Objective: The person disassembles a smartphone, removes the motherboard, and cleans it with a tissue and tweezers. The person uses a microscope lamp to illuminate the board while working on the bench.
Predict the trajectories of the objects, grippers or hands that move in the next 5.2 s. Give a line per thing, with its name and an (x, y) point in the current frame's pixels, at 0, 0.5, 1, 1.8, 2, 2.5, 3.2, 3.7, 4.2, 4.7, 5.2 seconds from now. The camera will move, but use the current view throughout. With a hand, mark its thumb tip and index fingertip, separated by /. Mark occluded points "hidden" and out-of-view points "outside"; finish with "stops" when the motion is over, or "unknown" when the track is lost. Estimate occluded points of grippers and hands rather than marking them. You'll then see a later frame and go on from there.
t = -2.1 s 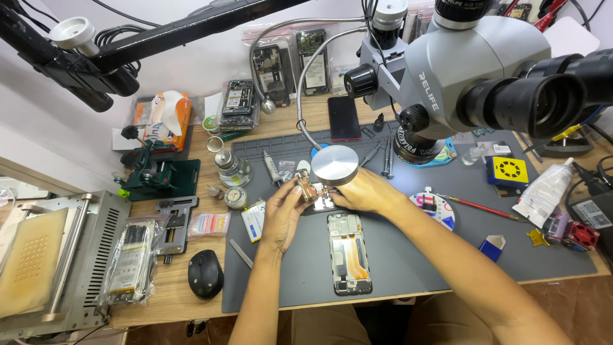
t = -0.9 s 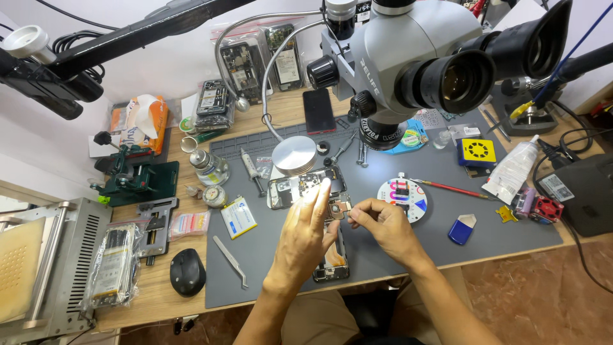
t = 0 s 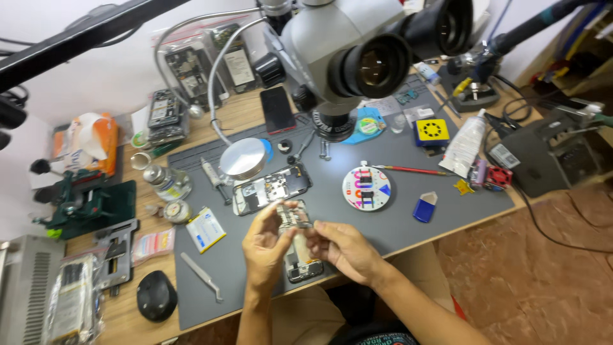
phone motherboard: (295, 218) (207, 228) (134, 271) (225, 250) (233, 252) (280, 239) (328, 247) (359, 262) (419, 303) (355, 261) (340, 254)
blue-lined tool drawer: hidden hidden hidden hidden hidden hidden (406, 285) (433, 282) stops
crumpled white tissue: hidden hidden hidden hidden hidden hidden (470, 274) (472, 280) (424, 267) (373, 227) (368, 224)
left hand: (294, 229)/(281, 201) (200, 239)/(193, 221) (125, 285)/(118, 265) (222, 261)/(214, 237) (227, 264)/(220, 241) (275, 249)/(266, 223) (324, 259)/(311, 228) (356, 274)/(346, 240) (403, 306)/(417, 273) (344, 265)/(354, 240) (335, 260)/(345, 236)
right hand: (316, 227)/(307, 234) (311, 283)/(313, 230) (280, 293)/(279, 247) (300, 248)/(298, 237) (305, 246)/(303, 238) (359, 291)/(367, 302) (392, 318)/(391, 322) (490, 300)/(481, 281) (447, 272)/(440, 263) (400, 230)/(395, 223) (395, 229)/(389, 214)

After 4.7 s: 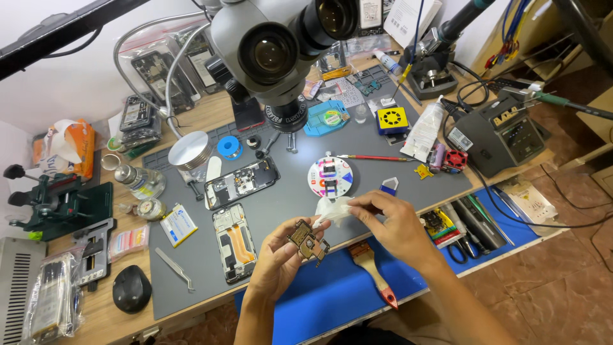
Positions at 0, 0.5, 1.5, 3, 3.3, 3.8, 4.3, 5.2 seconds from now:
phone motherboard: (307, 241) (298, 236) (309, 243) (295, 230) (307, 239) (394, 241) (399, 228) (311, 228)
crumpled white tissue: (332, 211) (327, 210) (323, 215) (291, 222) (293, 222) (279, 231) stops
long straight metal tweezers: hidden hidden (509, 203) (509, 203) (509, 203) (509, 203) (509, 203) (427, 205)
left hand: (295, 244)/(310, 222) (289, 241)/(305, 220) (297, 244)/(315, 224) (286, 234)/(293, 211) (302, 243)/(313, 219) (384, 235)/(400, 221) (389, 222)/(407, 208) (293, 223)/(324, 206)
right hand: (353, 211)/(349, 205) (349, 210)/(343, 196) (334, 204)/(324, 199) (346, 210)/(341, 203) (358, 212)/(356, 219) (427, 210)/(400, 226) (493, 224)/(492, 222) (413, 217)/(414, 204)

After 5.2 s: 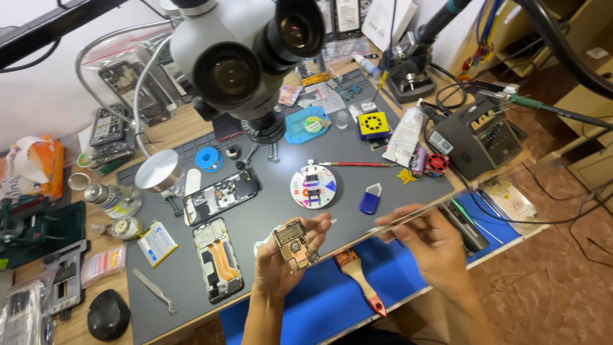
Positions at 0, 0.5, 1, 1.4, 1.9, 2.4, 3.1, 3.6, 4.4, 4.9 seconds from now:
phone motherboard: (295, 245) (274, 250) (275, 249) (283, 240) (280, 247) (279, 244) (270, 245) (266, 250) (284, 263) (284, 265)
long straight metal tweezers: (412, 216) (365, 229) (365, 231) (358, 246) (355, 240) (353, 243) (350, 250) (350, 251) (339, 252) (342, 245)
small torn wad of tissue: (332, 221) (306, 230) (306, 230) (292, 239) (290, 234) (294, 228) (285, 229) (291, 233) (274, 258) (278, 263)
left hand: (276, 242)/(308, 222) (254, 246)/(285, 227) (257, 249)/(286, 226) (267, 248)/(284, 218) (259, 254)/(284, 224) (262, 241)/(286, 223) (251, 242)/(279, 226) (248, 251)/(279, 231) (265, 257)/(299, 241) (265, 257)/(301, 243)
right hand: (398, 229)/(398, 215) (340, 235)/(339, 227) (340, 236)/(339, 229) (329, 249)/(334, 245) (324, 242)/(327, 234) (324, 242)/(323, 234) (321, 248)/(316, 245) (321, 248)/(314, 244) (309, 259)/(305, 257) (315, 254)/(310, 255)

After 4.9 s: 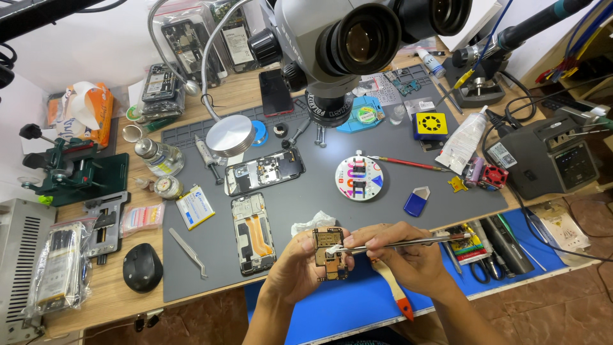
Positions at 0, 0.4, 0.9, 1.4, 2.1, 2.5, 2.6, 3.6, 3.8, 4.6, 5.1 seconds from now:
long straight metal tweezers: (404, 243) (401, 229) (385, 218) (383, 217) (393, 227) (392, 226) (392, 226) (392, 236) (396, 239) (385, 252) (373, 252)
small torn wad of tissue: (334, 250) (337, 251) (339, 255) (341, 247) (333, 247) (334, 246) (334, 246) (339, 237) (339, 239) (333, 244) (330, 244)
left hand: (315, 242)/(346, 234) (321, 243)/(348, 242) (322, 246)/(355, 242) (317, 247)/(347, 231) (310, 252)/(333, 224) (312, 251)/(333, 222) (313, 251)/(333, 222) (331, 257)/(321, 218) (334, 259)/(318, 223) (343, 264)/(314, 252) (347, 261)/(316, 253)
right hand: (374, 248)/(370, 248) (373, 241)/(370, 238) (367, 234)/(363, 233) (371, 226)/(367, 223) (370, 233)/(370, 231) (368, 233)/(369, 231) (369, 233)/(368, 231) (374, 233)/(371, 235) (375, 237)/(373, 238) (369, 250)/(363, 250) (365, 248)/(360, 249)

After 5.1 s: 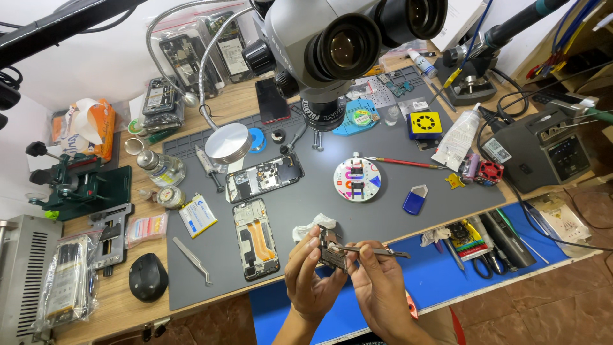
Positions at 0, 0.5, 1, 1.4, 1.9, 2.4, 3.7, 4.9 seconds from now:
phone motherboard: (332, 249) (334, 248) (331, 245) (323, 254) (318, 257) (321, 261) (326, 270) (322, 268)
long straight metal tweezers: (374, 251) (367, 249) (377, 242) (388, 237) (394, 234) (399, 233) (421, 225) (431, 229)
small torn wad of tissue: (331, 245) (339, 242) (347, 239) (351, 238) (355, 238) (353, 240) (356, 248) (360, 250)
left hand: (348, 261)/(316, 253) (343, 264)/(319, 251) (336, 258)/(312, 233) (307, 263)/(323, 228) (301, 258)/(326, 232) (306, 265)/(327, 239) (318, 283)/(330, 247) (304, 267)/(334, 242)
right hand: (366, 248)/(361, 249) (363, 239)/(357, 263) (371, 230)/(376, 255) (382, 228)/(384, 254) (387, 229)/(386, 246) (393, 228)/(390, 242) (391, 241)/(389, 234) (398, 246)/(401, 236)

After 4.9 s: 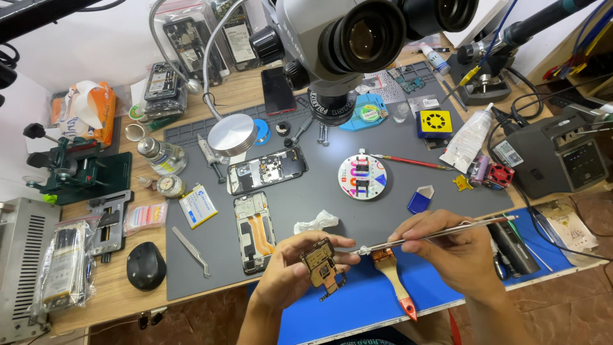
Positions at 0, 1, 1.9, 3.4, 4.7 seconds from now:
phone motherboard: (324, 267) (332, 261) (335, 265) (323, 256) (298, 258)
long straight metal tweezers: (439, 234) (403, 263) (410, 258) (403, 228) (404, 265)
small torn wad of tissue: (364, 251) (328, 259) (333, 265) (343, 224) hidden
left hand: (306, 266)/(337, 241) (315, 243)/(354, 241) (319, 253)/(356, 243) (310, 255)/(335, 236) (283, 257)/(308, 236)
right hand: (403, 249)/(407, 239) (371, 270)/(378, 262) (377, 260)/(381, 260) (382, 223)/(383, 225) (387, 267)/(381, 262)

